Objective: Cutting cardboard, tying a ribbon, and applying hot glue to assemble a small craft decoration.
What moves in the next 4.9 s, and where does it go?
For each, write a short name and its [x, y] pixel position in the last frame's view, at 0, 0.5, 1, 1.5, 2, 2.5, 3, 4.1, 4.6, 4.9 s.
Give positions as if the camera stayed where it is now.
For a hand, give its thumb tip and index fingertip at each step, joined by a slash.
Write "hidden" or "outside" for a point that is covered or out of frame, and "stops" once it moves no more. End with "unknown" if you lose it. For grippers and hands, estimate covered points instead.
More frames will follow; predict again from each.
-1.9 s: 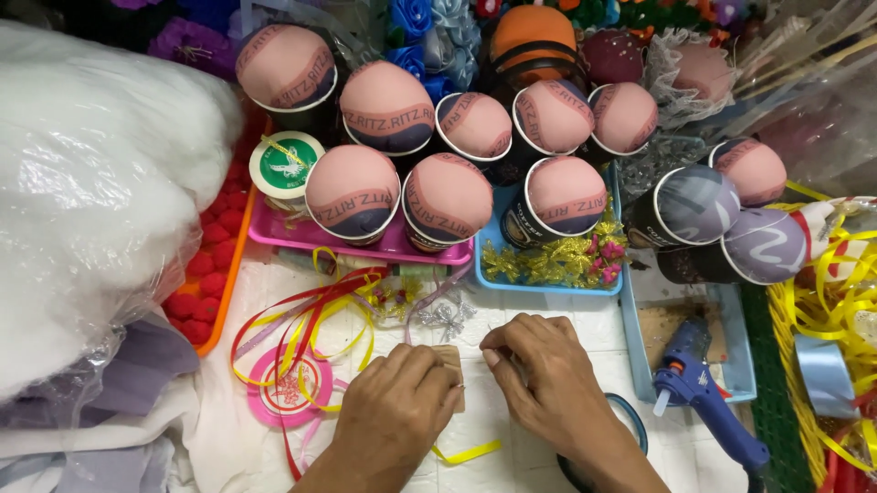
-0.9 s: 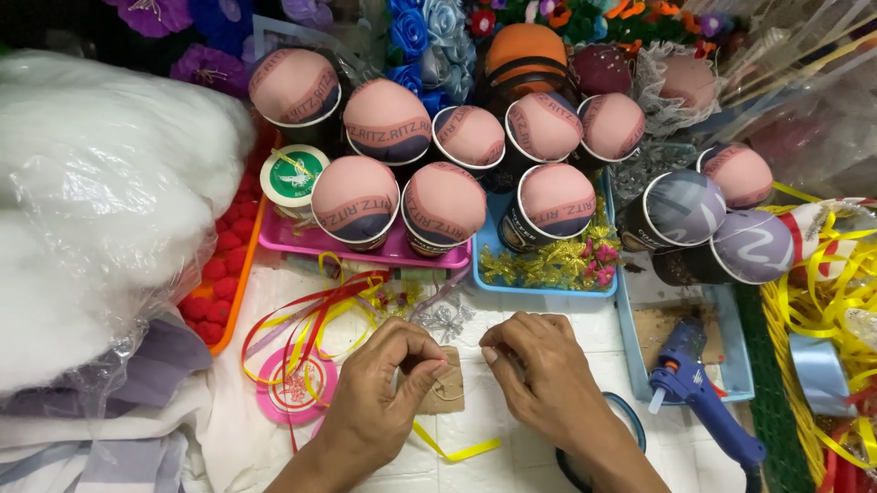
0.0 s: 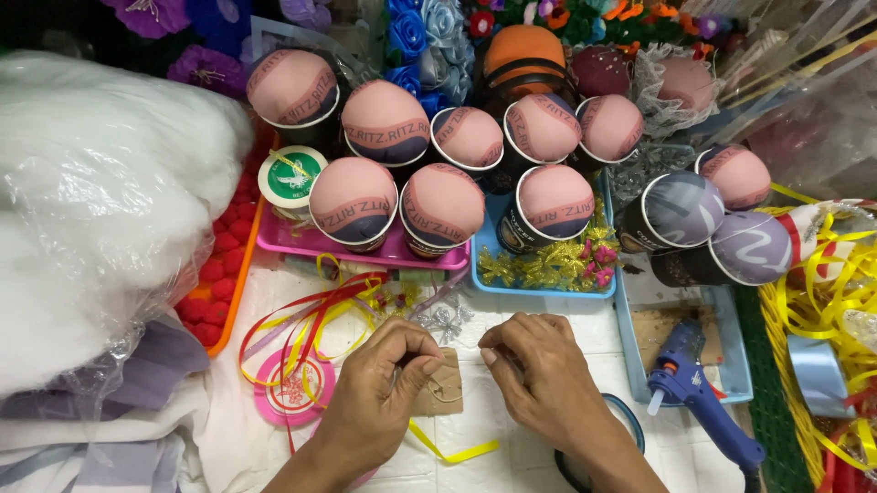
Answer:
right hand: [487, 351]/[487, 354] [487, 351]/[486, 354] [485, 352]/[485, 355] [477, 360]/[475, 365] [472, 351]/[461, 350] [473, 366]/[457, 361] [471, 371]/[448, 366] [469, 372]/[445, 367] [467, 369]/[447, 367] [467, 372]/[448, 375]

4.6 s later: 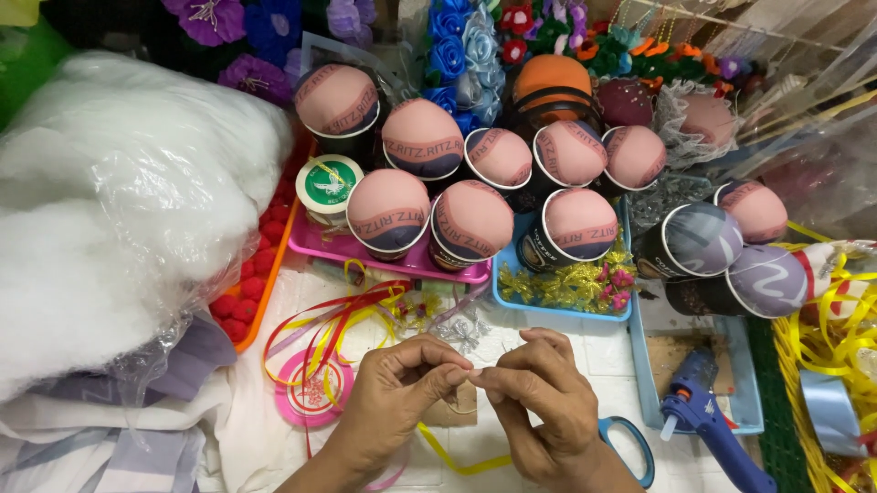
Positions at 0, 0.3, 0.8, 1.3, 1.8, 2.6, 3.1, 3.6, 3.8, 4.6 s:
small pink bead: [470, 368] [473, 373] [468, 368] [469, 368] hidden hidden [417, 327] [428, 337] [439, 346] [465, 372]
left hand: [462, 371]/[466, 370] [466, 372]/[471, 372] [461, 362]/[472, 367] [462, 366]/[469, 366] [472, 376]/[474, 368] [466, 368]/[477, 356] [407, 325]/[411, 312] [420, 334]/[430, 328] [433, 344]/[444, 339] [471, 380]/[468, 376]
right hand: [495, 380]/[475, 376] [493, 382]/[476, 384] [502, 372]/[491, 375] [492, 380]/[474, 376] [483, 381]/[482, 383] [486, 376]/[490, 382] [537, 346]/[535, 349] [573, 321]/[571, 328] [579, 340]/[572, 341] [547, 430]/[539, 392]

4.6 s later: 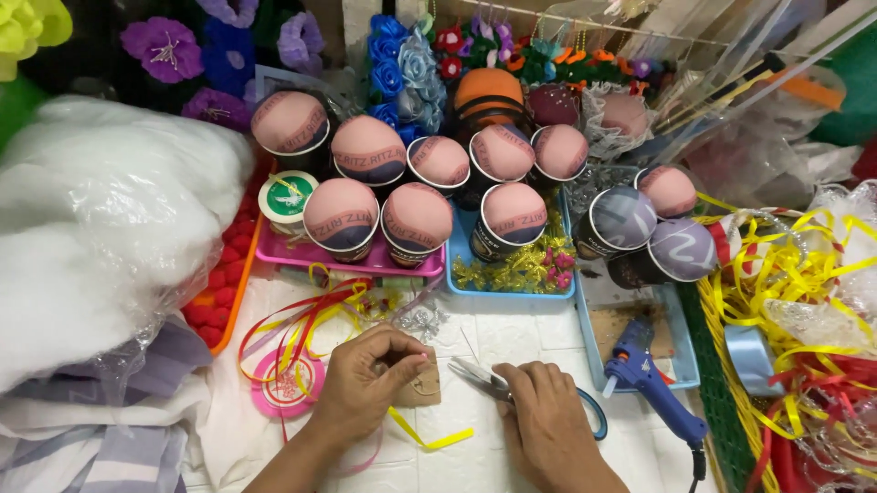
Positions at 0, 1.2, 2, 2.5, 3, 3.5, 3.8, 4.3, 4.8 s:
small pink bead: [426, 356] hidden [373, 376] [373, 376] [373, 376] [373, 376] [373, 376] hidden hidden
left hand: [427, 359]/[425, 356] [427, 365]/[427, 350] [348, 313]/[337, 267] [275, 58]/[248, 22] [279, 36]/[253, 27] outside [357, 167]/[342, 231] [371, 377]/[363, 366] [411, 351]/[409, 353]
right hand: [508, 404]/[498, 369] [444, 354]/[438, 365] [448, 362]/[442, 355] [445, 362]/[439, 361] [453, 354]/[442, 350] [452, 368]/[441, 360] [455, 365]/[442, 361] [451, 363]/[439, 360] [441, 352]/[437, 350]

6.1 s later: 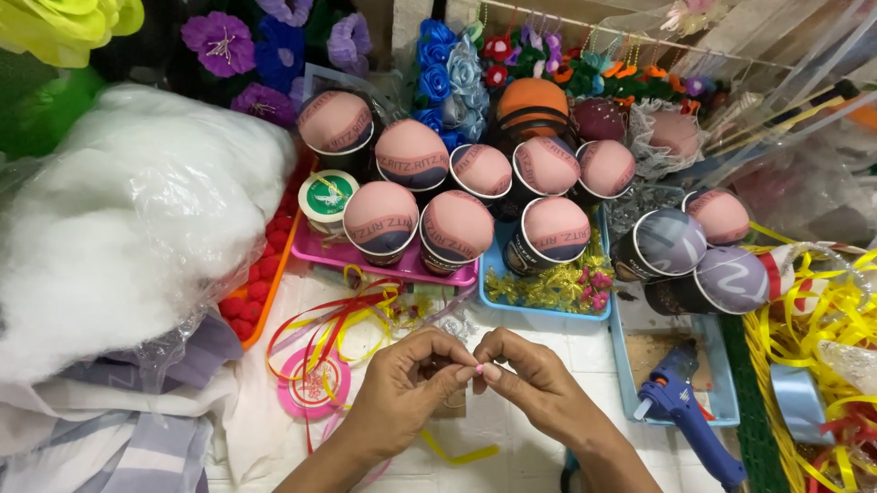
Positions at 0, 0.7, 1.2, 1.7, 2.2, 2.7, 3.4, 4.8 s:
small pink bead: [480, 368] [484, 368] hidden hidden hidden [466, 357] hidden hidden
thin white thread: [480, 371] [482, 371] [479, 365] [477, 359] [474, 353] [499, 356] [499, 356] hidden
left hand: [471, 368]/[473, 367] [469, 367]/[474, 364] [473, 369]/[474, 365] [468, 364]/[475, 351] [460, 359]/[465, 351] [457, 359]/[459, 355] [478, 350]/[474, 344] [395, 354]/[394, 340]
right hand: [483, 366]/[475, 378] [485, 362]/[481, 381] [481, 368]/[472, 377] [480, 356]/[475, 371] [487, 346]/[468, 353] [518, 326]/[499, 325] [531, 376]/[528, 348] [509, 363]/[514, 369]

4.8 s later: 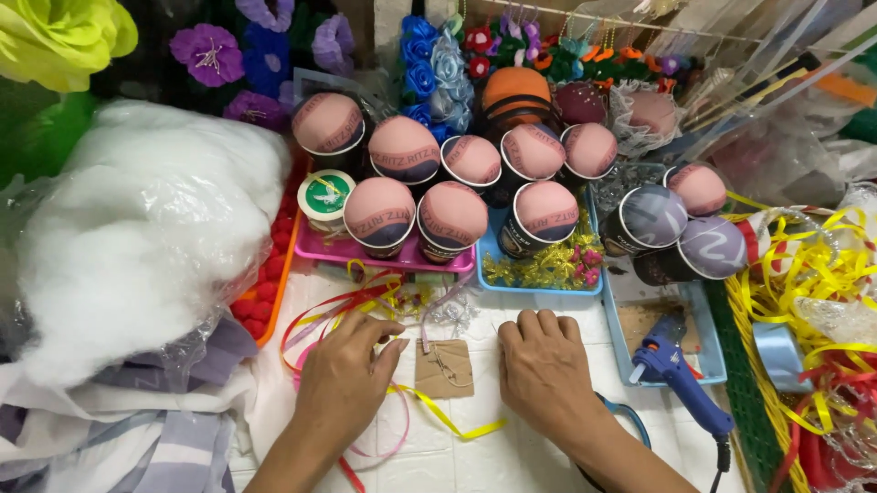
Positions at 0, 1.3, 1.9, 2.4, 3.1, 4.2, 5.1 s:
thin white thread: hidden hidden [475, 393] [488, 372] [503, 365] [508, 371] [505, 375]
left hand: [401, 342]/[399, 329] [425, 340]/[426, 334] [460, 404]/[469, 394] [469, 381]/[496, 349] [493, 363]/[496, 366] stops
right hand: [510, 344]/[514, 348] [509, 341]/[516, 342] [484, 388]/[477, 402] [502, 384]/[507, 399] [546, 369]/[527, 352] [531, 376]/[522, 360] [512, 376]/[511, 397]

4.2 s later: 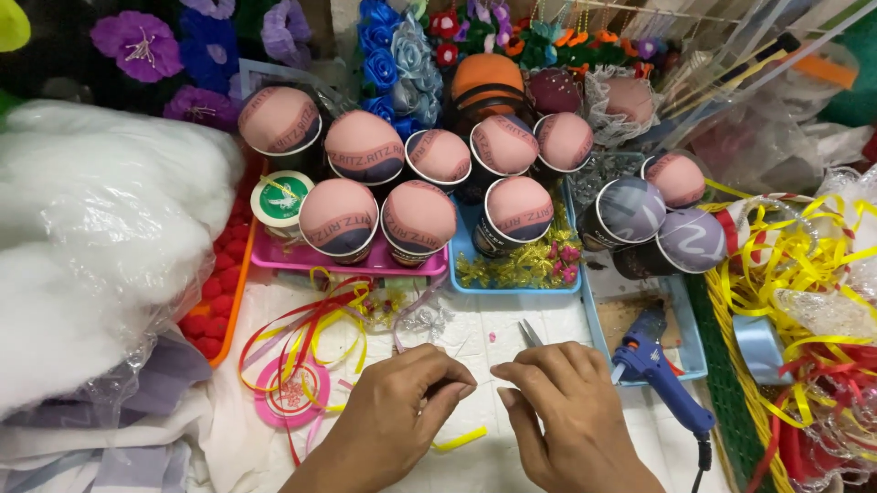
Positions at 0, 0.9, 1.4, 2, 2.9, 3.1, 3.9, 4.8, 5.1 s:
thin white thread: [482, 383] [479, 388] [481, 389] [482, 379] [471, 366] stops
left hand: [469, 384]/[469, 389] [469, 384]/[472, 387] [471, 387]/[475, 387] [483, 388]/[478, 391] [463, 369]/[465, 379] stops
right hand: [506, 391]/[496, 373] [487, 390]/[486, 411] [484, 396]/[494, 410] [488, 365]/[486, 381] [479, 373]/[470, 397] [477, 374]/[472, 398] [472, 375]/[478, 393] [477, 367]/[478, 388] [472, 376]/[485, 389]

